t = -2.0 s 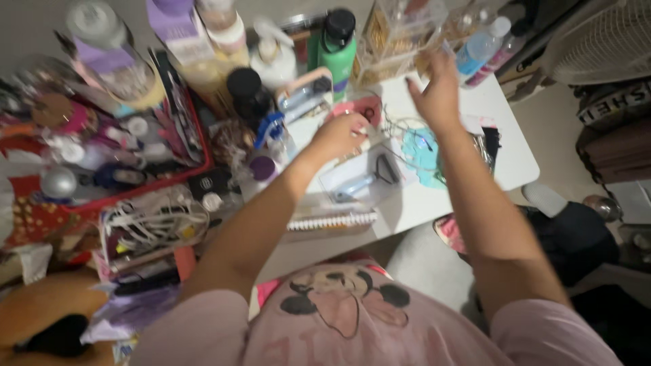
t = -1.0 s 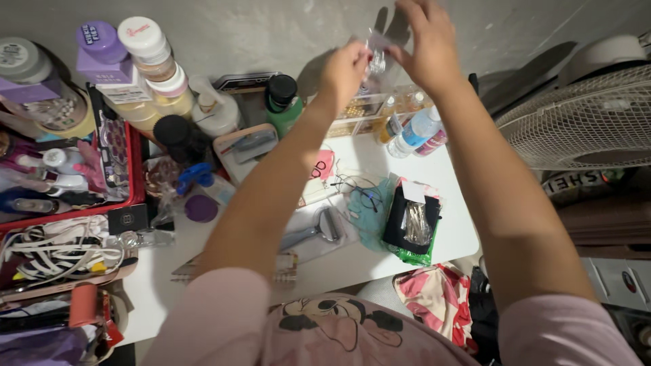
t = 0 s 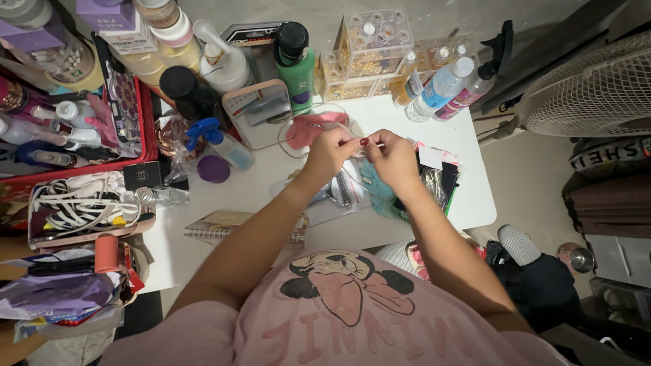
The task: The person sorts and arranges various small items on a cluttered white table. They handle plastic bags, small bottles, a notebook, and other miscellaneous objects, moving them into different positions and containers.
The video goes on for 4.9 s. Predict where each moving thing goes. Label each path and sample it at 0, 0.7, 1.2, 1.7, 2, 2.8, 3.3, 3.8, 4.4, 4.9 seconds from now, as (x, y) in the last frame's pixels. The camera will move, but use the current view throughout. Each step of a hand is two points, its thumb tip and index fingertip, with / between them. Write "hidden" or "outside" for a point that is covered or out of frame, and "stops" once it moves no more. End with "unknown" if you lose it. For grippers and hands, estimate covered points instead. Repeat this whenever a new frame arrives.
small clear zip bag with red seal: (356, 142) (338, 134) (367, 134) (372, 130) (376, 121) (368, 108) (345, 96) stops
left hand: (361, 142)/(355, 147) (357, 160)/(354, 162) (334, 121)/(346, 126) (348, 115)/(355, 123) (353, 111)/(360, 120) (337, 103)/(348, 99) (313, 104)/(325, 99) stops
right hand: (370, 144)/(369, 146) (360, 154)/(345, 143) (374, 143)/(366, 134) (373, 137)/(365, 130) (369, 129)/(368, 122) (365, 122)/(365, 111) (390, 38)/(391, 31) (389, 35)/(384, 33) stops

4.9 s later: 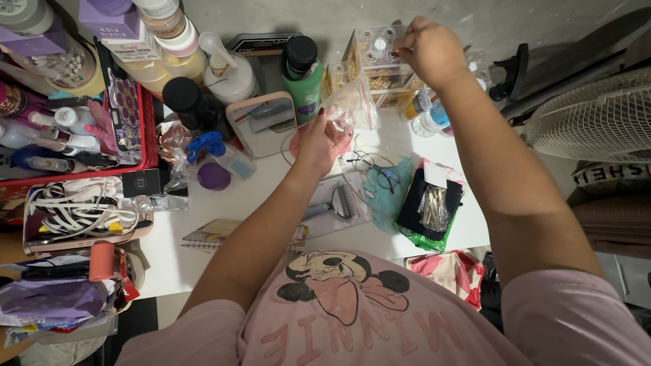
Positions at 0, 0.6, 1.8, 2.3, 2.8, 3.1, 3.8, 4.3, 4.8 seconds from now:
small clear zip bag with red seal: (353, 107) (349, 104) (344, 105) (366, 53) (377, 55) (379, 97) (386, 130) (388, 133) (369, 147)
clear acrylic jewelry organizer box: (384, 54) (384, 54) (384, 54) (394, 52) (385, 49) (394, 90) (394, 132) (391, 134) (396, 123)
left hand: (322, 113)/(334, 109) (320, 114)/(332, 108) (317, 111)/(327, 109) (342, 57)/(351, 52) (343, 51)/(354, 52) (351, 93)/(364, 90) (361, 119)/(371, 118) (365, 117)/(374, 119) (348, 132)/(354, 136)
right hand: (398, 53)/(396, 50) (404, 77)/(393, 47) (398, 75)/(392, 19) (393, 75)/(415, 27) (398, 71)/(419, 20) (405, 115)/(429, 59) (405, 154)/(419, 122) (400, 157)/(418, 131) (389, 159)/(389, 148)

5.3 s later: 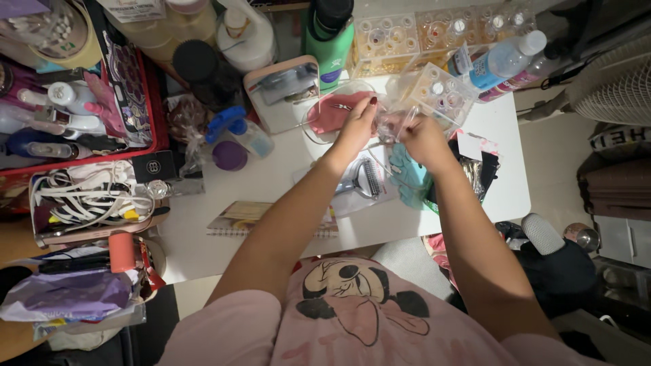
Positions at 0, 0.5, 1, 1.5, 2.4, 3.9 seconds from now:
small clear zip bag with red seal: (395, 120) (377, 107) (377, 107) (381, 115) (384, 117) (390, 108)
left hand: (375, 101)/(383, 103) (350, 105)/(358, 103) (350, 105)/(359, 106) (359, 105)/(365, 113) (360, 105)/(368, 106) (366, 89)/(375, 88)
right hand: (400, 132)/(390, 122) (410, 81)/(415, 36) (408, 91)/(400, 51) (409, 125)/(402, 116) (412, 126)/(415, 114) (387, 117)/(383, 107)

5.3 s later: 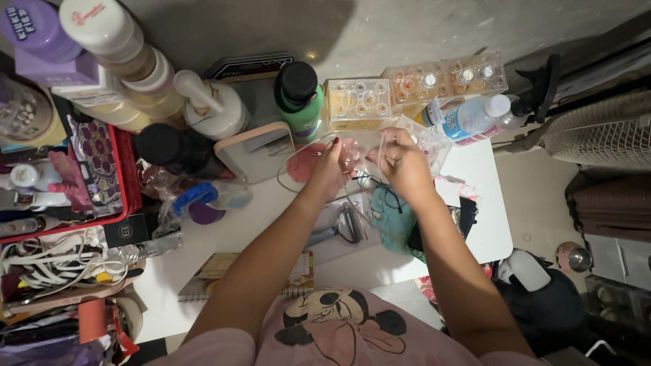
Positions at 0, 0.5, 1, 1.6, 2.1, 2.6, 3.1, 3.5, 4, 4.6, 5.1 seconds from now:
left hand: (336, 141)/(351, 143) (334, 141)/(350, 141) (333, 141)/(350, 140) (335, 140)/(354, 141) (335, 141)/(352, 141) (337, 140)/(354, 142) (338, 139)/(354, 142) (337, 139)/(354, 142) (345, 140)/(358, 141) (350, 143)/(363, 143) (352, 141)/(365, 139)
right hand: (373, 159)/(371, 154) (377, 95)/(380, 87) (368, 89)/(371, 81) (369, 88)/(371, 81) (412, 80)/(420, 77) (410, 92)/(420, 87) (410, 97)/(410, 92) (411, 115)/(409, 96) (383, 168)/(377, 158) (367, 171)/(365, 161) (372, 165)/(370, 157)

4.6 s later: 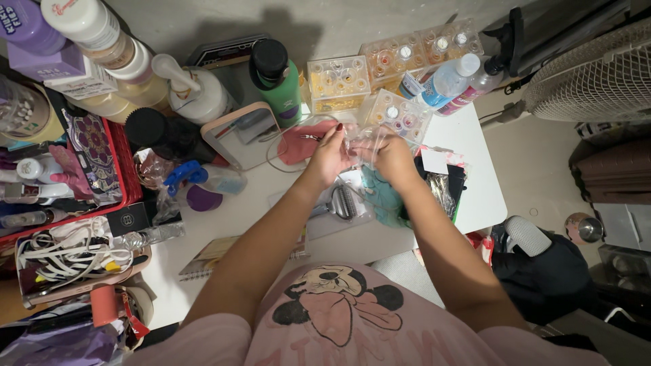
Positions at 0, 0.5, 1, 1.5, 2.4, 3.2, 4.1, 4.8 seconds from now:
small clear zip bag with red seal: (363, 142) (368, 139) (370, 138) (354, 133) (357, 134) (375, 95) (405, 46) (398, 56)
left hand: (339, 128)/(353, 127) (341, 126)/(355, 123) (342, 125)/(352, 123) (324, 128)/(342, 127) (327, 127)/(344, 125) (343, 93)/(359, 89) (372, 50)/(383, 46) (366, 58)/(379, 56)
right hand: (358, 154)/(355, 144) (362, 147)/(360, 140) (365, 145)/(365, 138) (398, 89)/(402, 87) (390, 75)/(393, 71) (524, 42)/(526, 37) (480, 59)/(482, 52) (541, 70)/(523, 58)

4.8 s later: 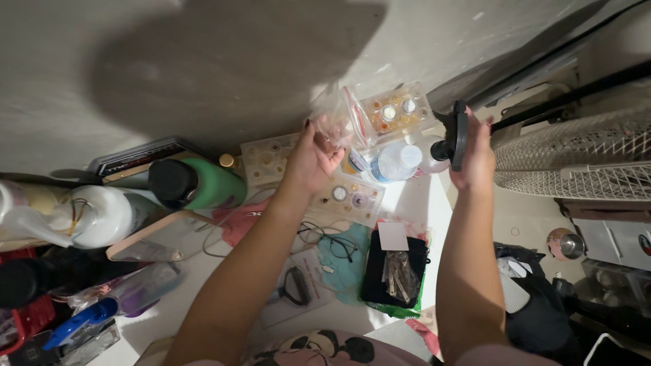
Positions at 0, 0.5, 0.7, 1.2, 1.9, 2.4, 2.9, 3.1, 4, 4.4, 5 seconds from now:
small clear zip bag with red seal: (342, 119) (337, 143) (334, 149) (333, 160) (345, 193) (340, 198) (340, 201) (339, 203) (328, 198) (326, 203) (318, 206)
left hand: (310, 124)/(323, 120) (300, 144)/(315, 140) (292, 147)/(307, 144) (326, 135)/(331, 117) (378, 122)/(399, 108) (370, 119)/(392, 91) (382, 138)/(396, 92) (374, 128)/(399, 83) (380, 113)/(381, 92) (328, 188)/(330, 179) (294, 184)/(294, 163)
right hand: (479, 125)/(461, 112) (374, 208)/(376, 189) (347, 192)/(354, 169) (342, 182)/(337, 169) (360, 204)/(349, 192) (357, 206)/(347, 195) (356, 207)/(347, 197) (355, 209)/(346, 198) (354, 208)/(351, 191) (341, 212)/(339, 202) (341, 212)/(333, 200)

